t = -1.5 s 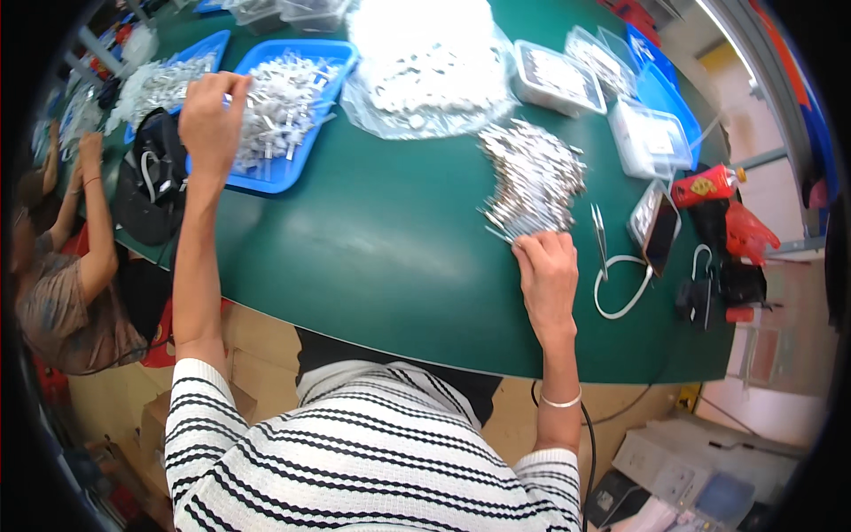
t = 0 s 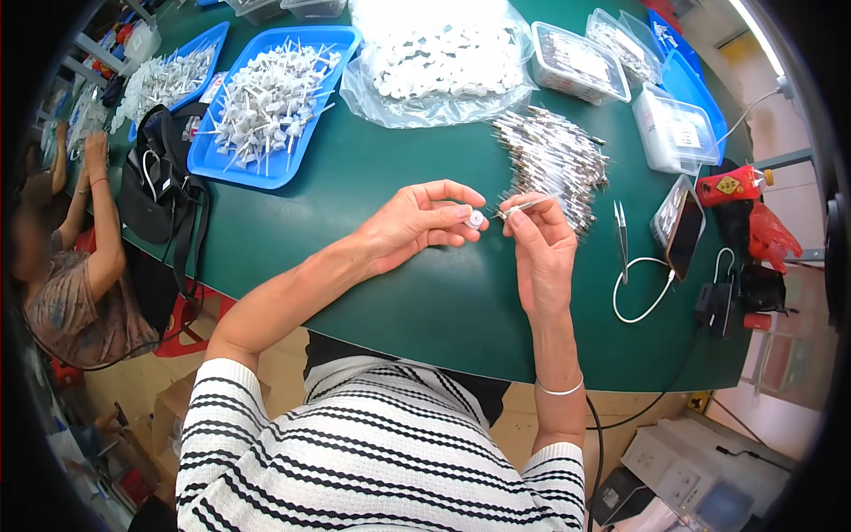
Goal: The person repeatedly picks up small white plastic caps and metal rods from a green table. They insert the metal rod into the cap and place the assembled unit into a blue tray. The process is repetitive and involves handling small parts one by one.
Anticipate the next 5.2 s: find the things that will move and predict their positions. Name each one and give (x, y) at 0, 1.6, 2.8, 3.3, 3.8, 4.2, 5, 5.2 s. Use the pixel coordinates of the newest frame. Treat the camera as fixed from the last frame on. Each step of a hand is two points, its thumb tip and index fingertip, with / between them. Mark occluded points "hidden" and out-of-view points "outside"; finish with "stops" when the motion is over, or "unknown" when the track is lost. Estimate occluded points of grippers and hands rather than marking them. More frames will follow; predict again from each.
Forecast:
thin metal rod: (527, 205) (521, 217) (512, 221) stops
right hand: (516, 215)/(520, 205) (506, 218)/(514, 210) (491, 221)/(501, 216) stops

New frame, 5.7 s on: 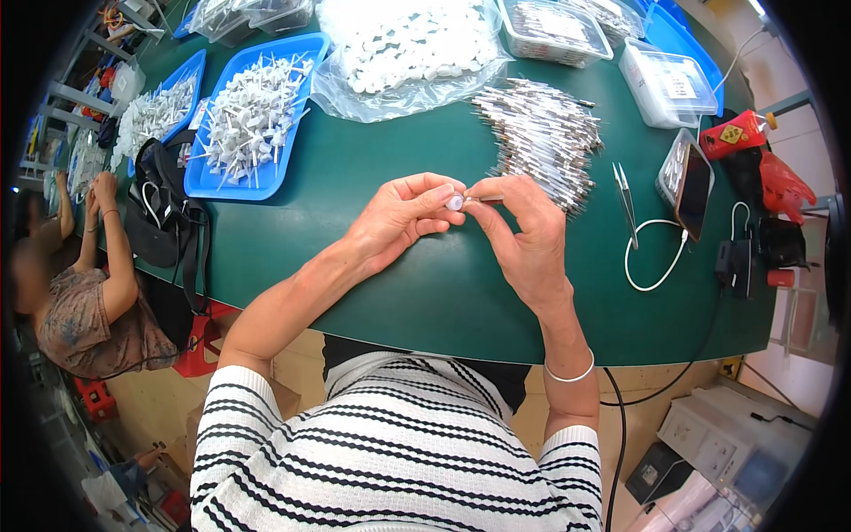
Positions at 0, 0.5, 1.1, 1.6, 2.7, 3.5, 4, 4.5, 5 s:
thin metal rod: (489, 198) (491, 193) (489, 191) (488, 198) (472, 207) (475, 208) hidden hidden hidden
left hand: (445, 186)/(459, 189) (445, 186)/(459, 190) (446, 185)/(459, 190) (445, 184)/(456, 184) (448, 202)/(457, 190) (450, 208)/(457, 192) (451, 211)/(462, 198) (456, 210)/(452, 190) (450, 207)/(443, 195)
right hand: (474, 206)/(480, 195) (472, 202)/(482, 197) (473, 199)/(477, 193) (471, 204)/(473, 194) (474, 209)/(477, 211) (474, 207)/(475, 217) (469, 210)/(461, 218) (469, 215)/(479, 205) (465, 218)/(473, 210)

